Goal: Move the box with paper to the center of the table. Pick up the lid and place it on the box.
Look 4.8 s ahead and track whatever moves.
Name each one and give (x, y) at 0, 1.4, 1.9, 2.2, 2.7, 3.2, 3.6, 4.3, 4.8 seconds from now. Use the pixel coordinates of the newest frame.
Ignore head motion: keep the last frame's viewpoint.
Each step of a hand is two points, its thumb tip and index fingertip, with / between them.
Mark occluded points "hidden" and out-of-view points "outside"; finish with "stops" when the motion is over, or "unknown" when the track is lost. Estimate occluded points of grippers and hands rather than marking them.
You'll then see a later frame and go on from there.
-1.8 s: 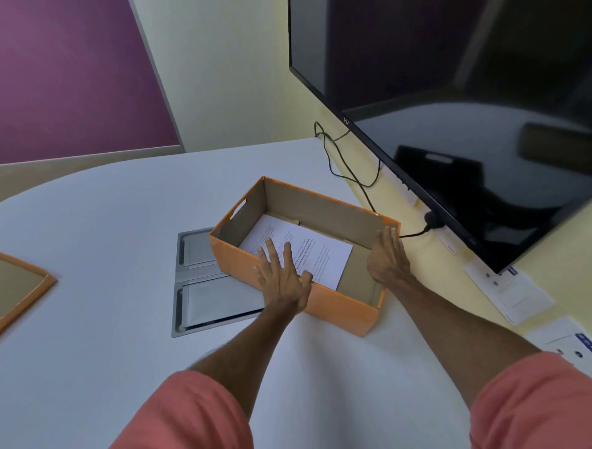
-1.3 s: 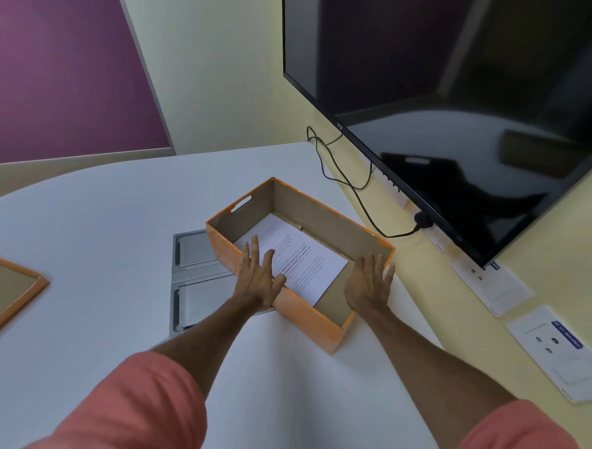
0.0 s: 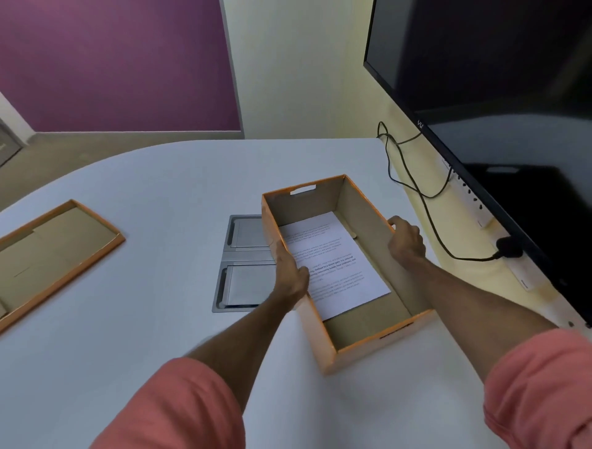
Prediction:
orange cardboard box with paper: (340, 268) (236, 361) (243, 348) (241, 347) (255, 317) stops
orange box lid: (44, 259) (44, 259) (44, 259) (44, 259) (44, 259) (44, 259) (44, 259) (79, 273) (92, 291)
left hand: (303, 272)/(294, 242) (105, 399)/(110, 342) (129, 375)/(124, 330) (131, 373)/(118, 329) (36, 352)/(36, 315) outside outside outside (8, 326)/(7, 304)
right hand: (404, 239)/(394, 224) (283, 383)/(281, 358) (283, 363)/(286, 341) (260, 355)/(282, 338) (144, 319)/(188, 281) outside/(9, 270) outside outside/(32, 280) (30, 314)/(56, 286)

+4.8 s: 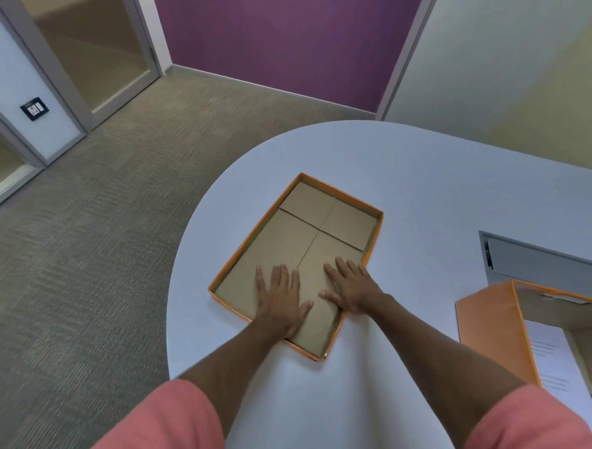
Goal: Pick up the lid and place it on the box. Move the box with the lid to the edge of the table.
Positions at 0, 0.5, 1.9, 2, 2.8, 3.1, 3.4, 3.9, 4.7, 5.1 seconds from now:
orange box lid: (300, 261) (306, 261) (514, 280) (559, 306) outside outside outside outside outside outside
left hand: (311, 298)/(293, 270) (271, 239)/(258, 221) (438, 253)/(430, 237) (477, 275)/(468, 257) outside outside outside outside outside/(573, 368) (567, 373)/(548, 376)
right hand: (320, 290)/(328, 262) (354, 277)/(370, 269) outside outside outside outside outside outside outside outside

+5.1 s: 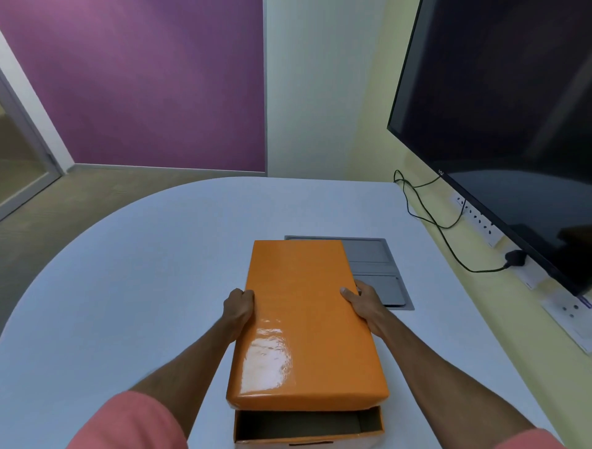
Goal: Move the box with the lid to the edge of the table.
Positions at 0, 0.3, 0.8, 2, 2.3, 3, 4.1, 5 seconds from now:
orange cardboard box with paper: (309, 428) (309, 428) (309, 428) (309, 428) (309, 428) (309, 428) outside outside
orange box lid: (303, 318) (304, 327) (305, 339) (305, 340) (306, 340) (307, 340) (305, 339) (393, 349)
left hand: (246, 292)/(250, 301) (248, 301)/(250, 302) (258, 329)/(246, 324) (263, 354)/(240, 342) (272, 311)/(250, 292) (285, 292)/(269, 275) (273, 335)/(250, 310) (365, 337)/(329, 314)
right hand: (339, 287)/(341, 285) (341, 297)/(343, 294) (351, 321)/(358, 319) (355, 351)/(367, 348) (335, 315)/(353, 302) (307, 291)/(330, 267) (324, 345)/(363, 318) (423, 356)/(462, 335)

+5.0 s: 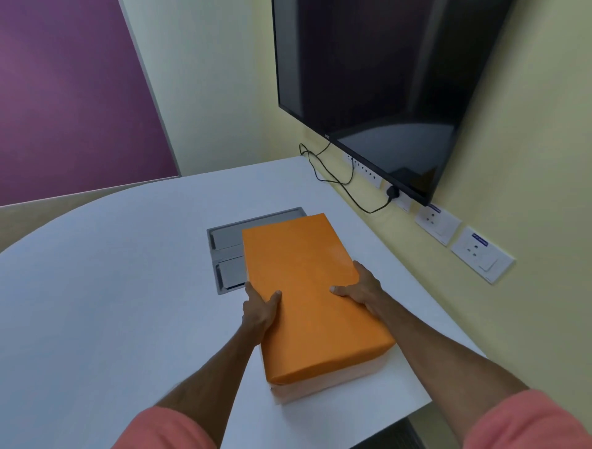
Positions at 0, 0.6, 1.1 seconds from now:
orange cardboard box with paper: (330, 380) (427, 367) (459, 377)
orange box lid: (309, 290) (392, 285) (423, 293)
left hand: (283, 288)/(251, 282) (373, 282)/(335, 279) (406, 291)/(363, 287)
right hand: (331, 286)/(359, 261) (417, 280)/(433, 254) (447, 288)/(458, 262)

